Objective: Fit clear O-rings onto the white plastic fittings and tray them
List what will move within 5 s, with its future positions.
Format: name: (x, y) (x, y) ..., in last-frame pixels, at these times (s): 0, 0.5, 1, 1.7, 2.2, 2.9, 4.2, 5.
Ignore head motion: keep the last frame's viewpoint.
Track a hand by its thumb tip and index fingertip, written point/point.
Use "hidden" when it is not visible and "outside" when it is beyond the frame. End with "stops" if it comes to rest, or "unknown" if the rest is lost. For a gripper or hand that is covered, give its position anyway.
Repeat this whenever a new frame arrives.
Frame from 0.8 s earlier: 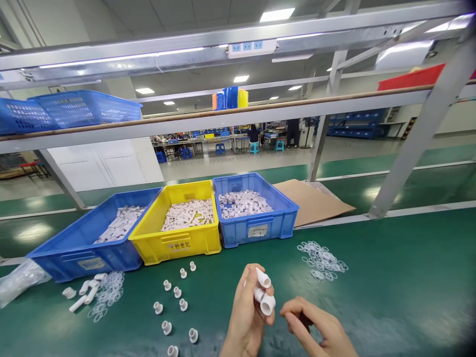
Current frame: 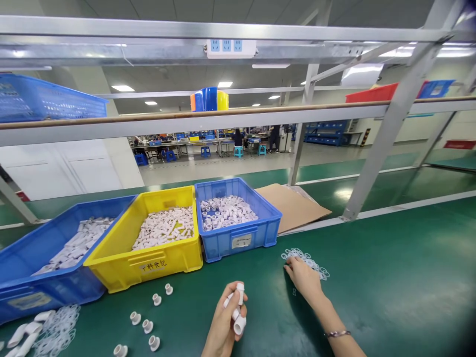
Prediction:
bunch of white plastic tube fittings: (237, 308) (208, 295) (201, 297) (232, 313) (233, 314) (233, 316) hidden (229, 304)
white flanged plastic fitting: (169, 289) (169, 289) (169, 289) (169, 289) (169, 289) (169, 289) hidden (228, 272)
clear O-ring: hidden (283, 266) (276, 263) (239, 284) (240, 294) hidden hidden hidden
left hand: (238, 288)/(243, 287) (203, 282)/(208, 275) (195, 284)/(201, 278) (237, 294)/(237, 287) (240, 296)/(240, 294) (233, 293)/(237, 294) (232, 295)/(230, 302) (225, 292)/(226, 292)
right hand: (289, 266)/(288, 267) (286, 265)/(287, 270) (278, 262)/(277, 260) (244, 282)/(245, 288) (242, 292)/(244, 301) (241, 292)/(237, 297) (169, 292)/(166, 290) (229, 271)/(228, 267)

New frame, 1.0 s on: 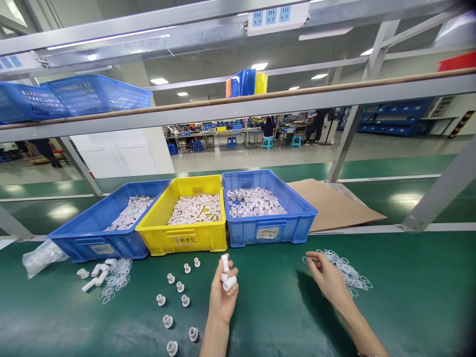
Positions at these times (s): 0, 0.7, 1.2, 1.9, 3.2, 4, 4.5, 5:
bunch of white plastic tube fittings: (227, 274) (256, 294) (257, 296) (257, 297) hidden (252, 287) (257, 286) (253, 287)
white flanged plastic fitting: (197, 262) (197, 262) (197, 262) (197, 262) hidden (252, 259) stops
clear O-ring: (306, 260) (264, 271) (264, 280) hidden hidden hidden hidden hidden
left hand: (222, 262)/(227, 258) (262, 279)/(262, 274) (265, 282)/(264, 281) (258, 278)/(262, 279) (256, 280)/(253, 285) (249, 275)/(250, 276) (254, 277)/(257, 277) (255, 275)/(257, 273)
right hand: (309, 260)/(307, 258) (269, 270)/(270, 276) (267, 278)/(269, 288) (267, 278)/(262, 282) (198, 264)/(196, 262) (254, 257)/(253, 254) (262, 275)/(261, 277) (312, 253)/(310, 256)

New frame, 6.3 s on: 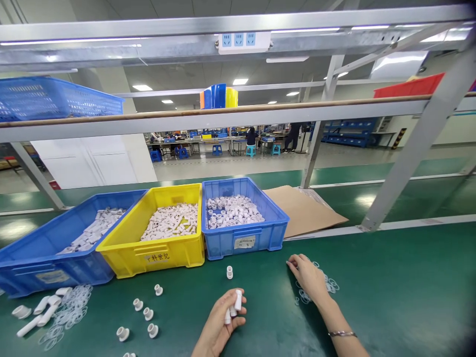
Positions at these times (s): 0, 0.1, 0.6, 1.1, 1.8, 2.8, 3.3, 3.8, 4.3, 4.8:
bunch of white plastic tube fittings: (234, 306) (233, 307) (232, 306) (232, 306) (234, 307) (191, 290) (223, 266) (222, 267) (216, 280) (217, 274)
clear O-ring: (288, 263) (288, 262) (286, 262) (277, 264) (264, 266) stops
left hand: (237, 292)/(241, 291) (237, 292)/(241, 291) (236, 292)/(240, 292) (238, 293)/(241, 292) (239, 293)/(242, 293) (191, 294)/(195, 291) (224, 269)/(224, 263) (223, 277)/(224, 261) (215, 292)/(212, 279) (216, 286)/(214, 277)
right hand: (290, 262)/(290, 265) (291, 260)/(291, 264) (289, 260)/(290, 265) (281, 262)/(277, 263) (302, 266)/(310, 257) (299, 262)/(301, 263) (301, 262)/(302, 263) (302, 261)/(302, 262) (298, 263)/(301, 259) (295, 257)/(294, 253)

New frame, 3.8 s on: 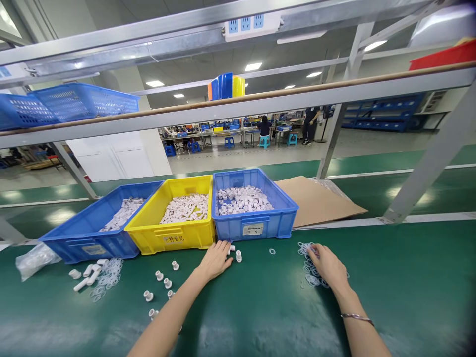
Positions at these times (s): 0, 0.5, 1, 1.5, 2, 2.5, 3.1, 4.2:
bunch of white plastic tube fittings: (231, 250) (225, 260) (226, 255) (227, 254) (229, 251) (235, 248) stops
small clump of clear O-rings: hidden hidden hidden hidden hidden hidden (319, 256) (299, 273)
left hand: (232, 258)/(233, 245) (224, 270)/(222, 259) (225, 265)/(223, 257) (228, 266)/(229, 256) (230, 258)/(229, 252) (231, 256)/(235, 250) (245, 276)/(248, 271) (286, 272)/(288, 273)
right hand: (311, 249)/(311, 250) (306, 250)/(311, 247) (302, 243)/(302, 240) (226, 244)/(230, 244) (252, 239)/(251, 243) (240, 259)/(240, 258) (320, 255)/(318, 255) (300, 270)/(299, 277)

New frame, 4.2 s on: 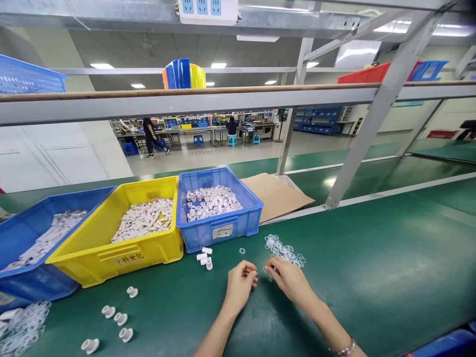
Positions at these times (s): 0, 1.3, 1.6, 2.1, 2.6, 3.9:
small clump of clear O-rings: (266, 270) (254, 268) (251, 268) (245, 271) (245, 274) (242, 270)
left hand: (255, 272)/(257, 272) (252, 267)/(252, 268) (252, 267)/(250, 269) (246, 268)/(243, 272) (245, 271)/(243, 273) (239, 268)/(238, 270)
right hand: (267, 267)/(267, 274) (267, 265)/(263, 266) (254, 266)/(253, 271) (252, 267)/(254, 273) (249, 265)/(249, 271) (247, 266)/(252, 276)

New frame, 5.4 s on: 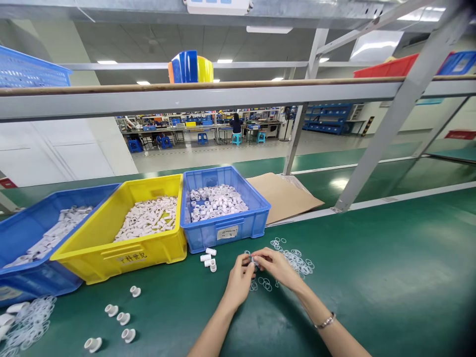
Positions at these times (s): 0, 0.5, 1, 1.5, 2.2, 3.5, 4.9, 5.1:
small clump of clear O-rings: (253, 262) (245, 268) (240, 269) (241, 269) (243, 271) (247, 280) stops
left hand: (254, 261)/(253, 256) (245, 267)/(244, 266) (241, 265)/(240, 267) (241, 267)/(239, 265) (245, 269)/(244, 271) (233, 270)/(242, 263) (242, 265)/(244, 267) (241, 263)/(246, 265)
right hand: (255, 257)/(252, 258) (249, 261)/(246, 263) (243, 264)/(243, 269) (245, 262)/(246, 269) (244, 262)/(244, 266) (278, 254)/(279, 254) (251, 258)/(252, 263) (251, 256)/(252, 262)

